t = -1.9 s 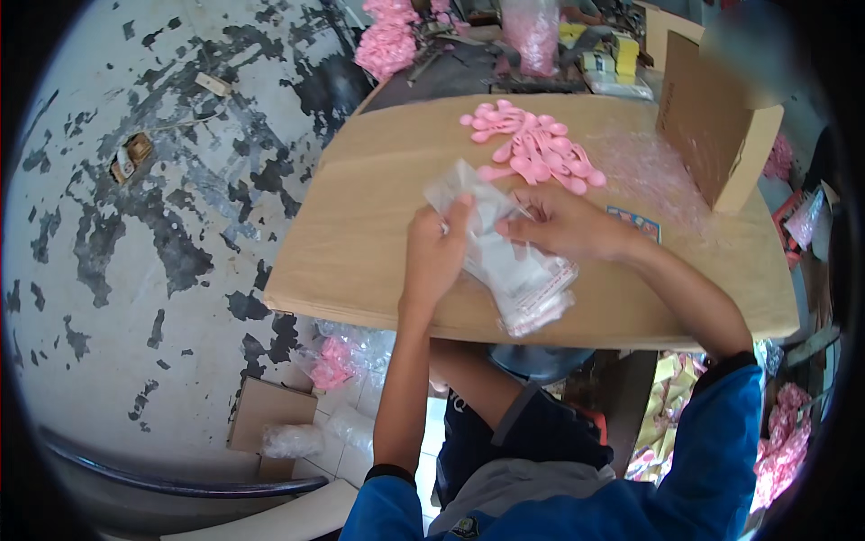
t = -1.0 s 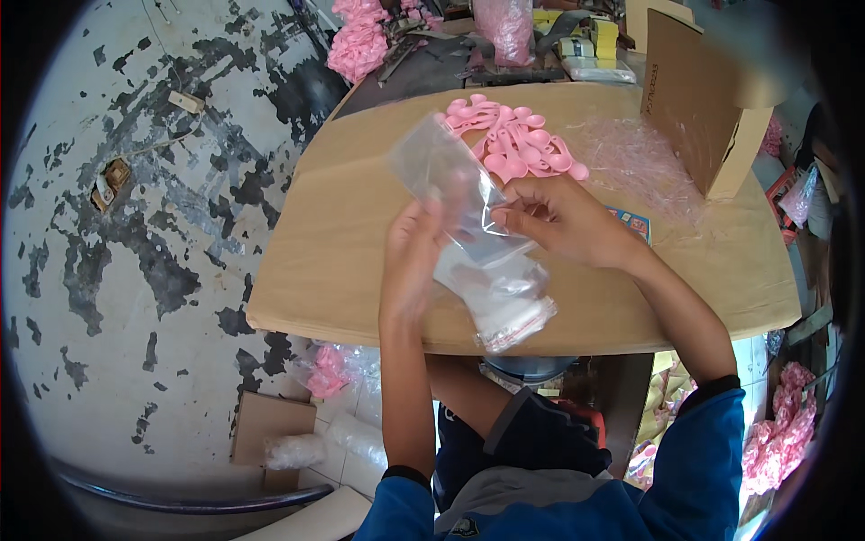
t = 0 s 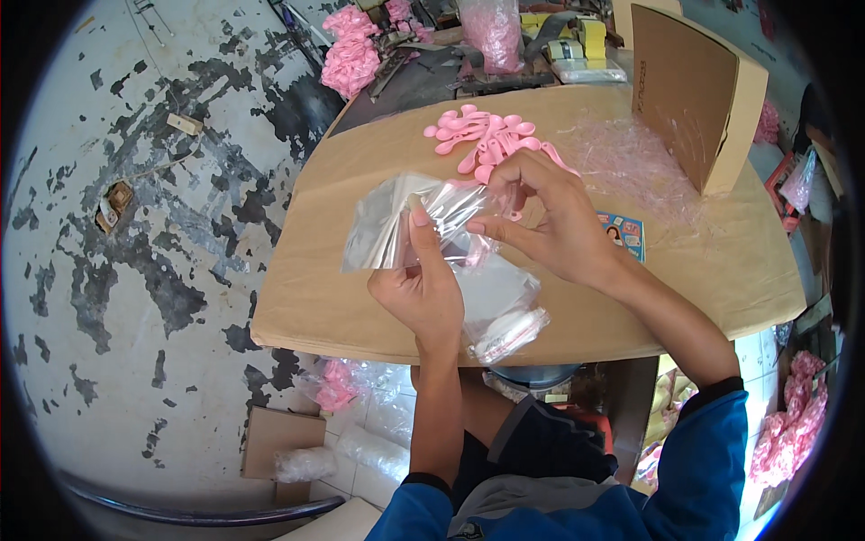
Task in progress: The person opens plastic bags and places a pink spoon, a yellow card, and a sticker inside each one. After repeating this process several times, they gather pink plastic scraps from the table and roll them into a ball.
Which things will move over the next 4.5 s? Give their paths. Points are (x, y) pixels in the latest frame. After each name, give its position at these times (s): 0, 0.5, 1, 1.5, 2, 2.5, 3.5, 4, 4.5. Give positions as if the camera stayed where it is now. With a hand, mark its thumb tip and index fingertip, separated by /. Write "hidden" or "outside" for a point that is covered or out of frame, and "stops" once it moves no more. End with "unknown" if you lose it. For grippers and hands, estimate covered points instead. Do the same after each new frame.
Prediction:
bunch of clear plastic bags: (422, 219) (403, 238) (396, 233) (396, 235) (400, 239) (403, 235) (408, 233) (468, 235) (455, 283)
left hand: (418, 210)/(425, 198) (411, 216)/(408, 201) (397, 217)/(394, 201) (404, 220)/(401, 204) (408, 221)/(406, 205) (399, 222)/(405, 208) (401, 217)/(406, 204) (445, 207)/(454, 200) (406, 268)/(408, 259)
right hand: (479, 225)/(493, 189) (477, 217)/(475, 215) (475, 218)/(478, 216) (477, 206)/(485, 186) (473, 230)/(463, 230) (472, 225)/(463, 213) (467, 235)/(460, 232) (485, 232)/(479, 209) (476, 278)/(480, 255)

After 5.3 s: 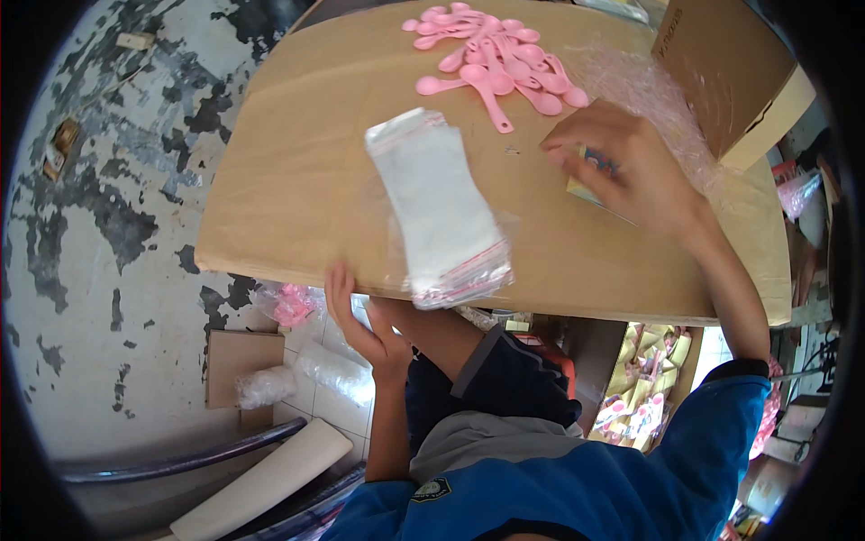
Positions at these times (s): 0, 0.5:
left hand: (374, 297)/(342, 268) (476, 402)/(447, 365)
right hand: (565, 152)/(559, 134) (658, 119)/(662, 144)

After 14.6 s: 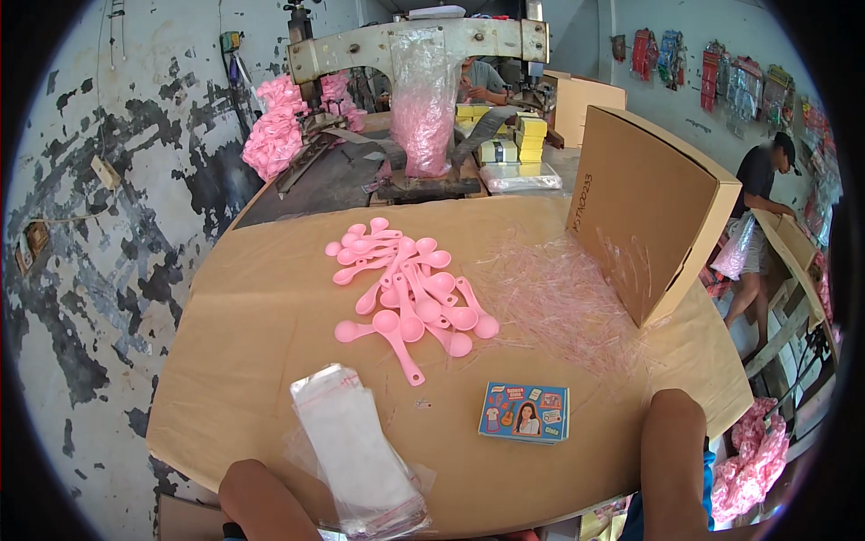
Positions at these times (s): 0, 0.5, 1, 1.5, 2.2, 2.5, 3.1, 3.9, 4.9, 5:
single clear plastic bag: hidden hidden hidden (370, 463) (399, 439) (412, 375) (398, 315) (407, 350) (465, 401) (472, 415)
blue picture card with yellow back: (523, 411) (523, 411) (523, 411) (523, 411) (523, 411) (523, 411) (530, 382) (472, 356) (431, 395) (434, 415)

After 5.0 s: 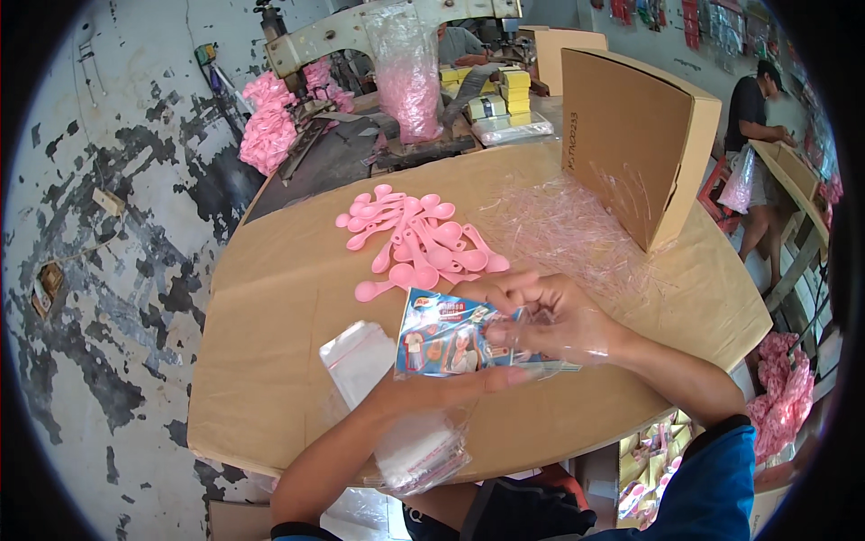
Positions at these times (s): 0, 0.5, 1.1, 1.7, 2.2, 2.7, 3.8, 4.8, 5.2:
single clear plastic bag: (493, 334) (362, 236) (385, 245) (410, 246) (417, 252) (456, 229) (460, 276) (456, 286) (454, 279)
blue picture card with yellow back: (457, 334) (313, 248) (338, 255) (352, 256) (359, 262) (401, 240) (465, 312) (457, 326) (456, 319)
pink plastic spoon: hidden hidden (531, 220) (486, 229) (468, 246) (485, 229) (463, 258) (460, 276) (455, 271)
left hand: (520, 373)/(512, 300) (359, 226)/(335, 189) (383, 235)/(374, 204) (382, 248)/(367, 203) (398, 247)/(383, 207) (414, 245)/(399, 206) (454, 271)/(474, 258) (420, 258)/(420, 216) (421, 255)/(421, 210)
right hand: (491, 323)/(498, 323) (559, 195)/(548, 211) (516, 179)/(511, 189) (496, 241)/(489, 230) (487, 243)/(477, 246) (505, 220)/(503, 219) (439, 190)/(435, 176) (441, 219)/(437, 208) (455, 159)/(472, 158)

